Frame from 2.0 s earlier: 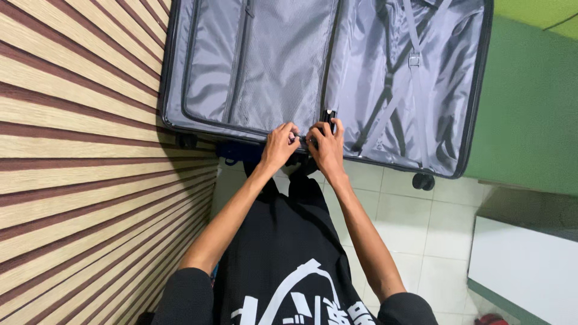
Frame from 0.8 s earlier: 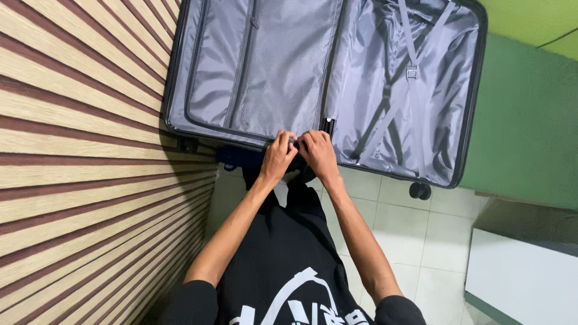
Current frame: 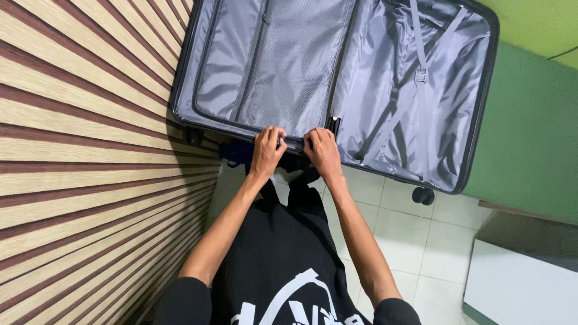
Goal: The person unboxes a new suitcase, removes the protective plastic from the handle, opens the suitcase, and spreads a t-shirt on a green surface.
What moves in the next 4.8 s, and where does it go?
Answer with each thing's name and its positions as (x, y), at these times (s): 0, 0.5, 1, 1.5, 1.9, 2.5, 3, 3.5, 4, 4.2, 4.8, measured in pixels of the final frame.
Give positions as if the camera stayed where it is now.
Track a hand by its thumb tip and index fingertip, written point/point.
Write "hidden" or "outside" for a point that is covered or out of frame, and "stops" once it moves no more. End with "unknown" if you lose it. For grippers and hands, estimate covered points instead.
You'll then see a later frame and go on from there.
small zipper pull: (282, 140) (281, 139) (273, 136) (267, 134) (263, 132) (253, 128) (252, 130) (251, 127) (247, 125) (248, 126) (252, 129)
left hand: (283, 140)/(282, 133) (281, 139)/(281, 133) (273, 136)/(272, 129) (267, 133)/(265, 127) (264, 131)/(261, 125) (253, 128)/(249, 121) (253, 128)/(248, 123) (251, 127)/(248, 121) (248, 125)/(245, 118) (249, 126)/(246, 120) (253, 127)/(249, 124)
right hand: (306, 142)/(308, 138) (306, 141)/(308, 136) (307, 142)/(308, 137) (308, 140)/(310, 136) (307, 141)/(309, 136) (309, 141)/(310, 137) (311, 141)/(312, 137) (312, 140)/(314, 136) (303, 143)/(309, 134) (285, 139)/(280, 124) (277, 129)/(270, 118)

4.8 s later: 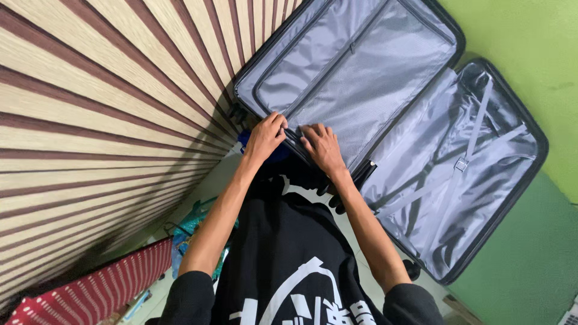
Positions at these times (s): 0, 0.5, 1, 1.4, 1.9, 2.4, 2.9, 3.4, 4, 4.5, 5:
small zipper pull: (282, 130) (283, 127) (277, 121) (276, 122) (276, 114) (277, 109) (275, 107) (273, 100) (273, 93) (272, 91) (281, 79)
left hand: (283, 128)/(282, 124) (283, 127)/(283, 122) (276, 118)/(277, 115) (274, 121)/(274, 118) (274, 116)/(274, 107) (269, 117)/(276, 105) (278, 111)/(272, 98) (277, 112)/(267, 95) (274, 110)/(266, 107) (276, 108)/(267, 101) (273, 100)/(266, 98)
right hand: (303, 140)/(301, 127) (306, 142)/(299, 130) (311, 144)/(306, 135) (313, 142)/(312, 135) (282, 125)/(280, 107) (277, 117)/(279, 109) (279, 111)/(279, 107) (274, 103)/(277, 98) (274, 95)/(279, 90) (273, 93)/(276, 89) (280, 80)/(285, 79)

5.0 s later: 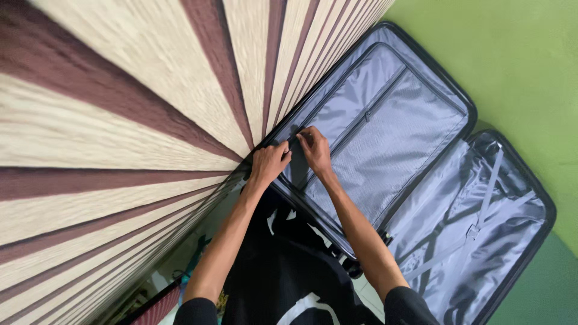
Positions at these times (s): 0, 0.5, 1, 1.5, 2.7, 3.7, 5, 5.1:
small zipper pull: (299, 135) (305, 125) (307, 124) (310, 118) (314, 108) (320, 90) (330, 79) (329, 79)
left hand: (290, 153)/(284, 150) (294, 148)/(288, 140) (296, 138)/(293, 134) (295, 143)/(298, 124) (308, 129)/(303, 118) (304, 128)/(299, 123) (311, 124)/(305, 119) (311, 124)/(305, 118)
right hand: (299, 136)/(303, 135) (305, 127)/(308, 124) (306, 126)/(310, 124) (310, 120)/(313, 118) (313, 111)/(316, 108) (320, 93)/(324, 91) (330, 82)/(334, 80) (329, 80)/(335, 78)

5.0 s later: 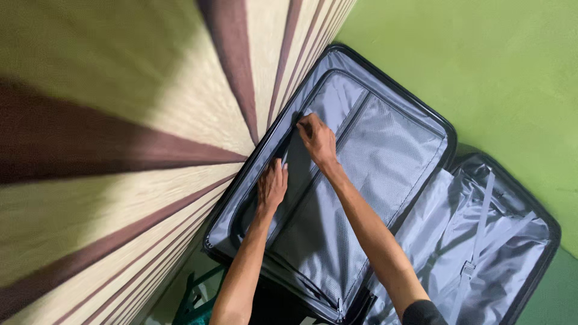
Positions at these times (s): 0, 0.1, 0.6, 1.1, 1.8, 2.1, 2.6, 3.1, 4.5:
small zipper pull: (299, 124) (298, 124) (300, 115) (307, 104) (315, 87) (317, 78) (320, 75) (328, 68) (341, 54)
right hand: (299, 127)/(303, 124) (298, 125)/(303, 123) (301, 119)/(306, 115) (306, 107)/(313, 104) (314, 89)/(321, 87) (315, 80)/(322, 75) (319, 78)/(326, 75) (326, 70)/(333, 67) (340, 53)/(348, 53)

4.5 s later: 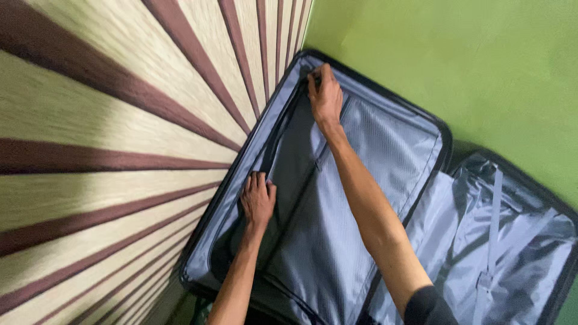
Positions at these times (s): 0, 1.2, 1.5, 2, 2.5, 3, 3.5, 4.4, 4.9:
gray fabric suitcase divider flap: (329, 195) (322, 191) (319, 189) stops
small zipper pull: (312, 74) (305, 74) (305, 70) (314, 71) (323, 77) (329, 82) (336, 86) (359, 101) (367, 107)
left hand: (271, 182)/(265, 176) (287, 107)/(281, 107) (284, 105)/(280, 107) (283, 107)/(279, 106) (281, 108)/(277, 111) (279, 108)/(275, 112) stops
right hand: (310, 73)/(318, 73) (303, 71)/(312, 73) (305, 70)/(314, 72) (314, 68)/(321, 72) (322, 75)/(329, 82) (328, 77)/(335, 84) (336, 82)/(342, 89) (358, 99)/(365, 104) (367, 105)/(373, 109)

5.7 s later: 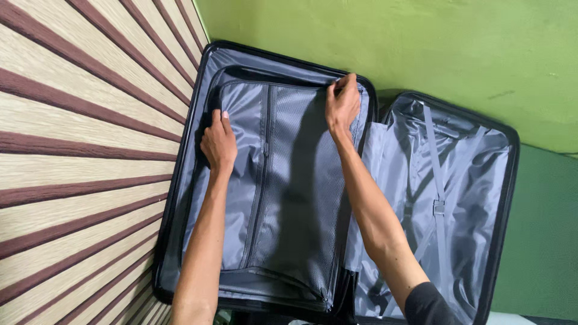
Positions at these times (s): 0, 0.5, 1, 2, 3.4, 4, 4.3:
gray fabric suitcase divider flap: (277, 181) (276, 184) (275, 183) (323, 189) (412, 222) (394, 225) (394, 225)
small zipper pull: (334, 86) (351, 91) (361, 92) hidden hidden hidden hidden
left hand: (225, 114)/(223, 117) (224, 115)/(224, 120) (225, 116)/(224, 121) (324, 169)/(316, 157) (308, 274)/(307, 261) (367, 318)/(368, 305) outside
right hand: (333, 83)/(341, 86) (350, 87)/(357, 91) (360, 90)/(368, 94) (345, 207)/(340, 194) (490, 243)/(498, 235) outside outside

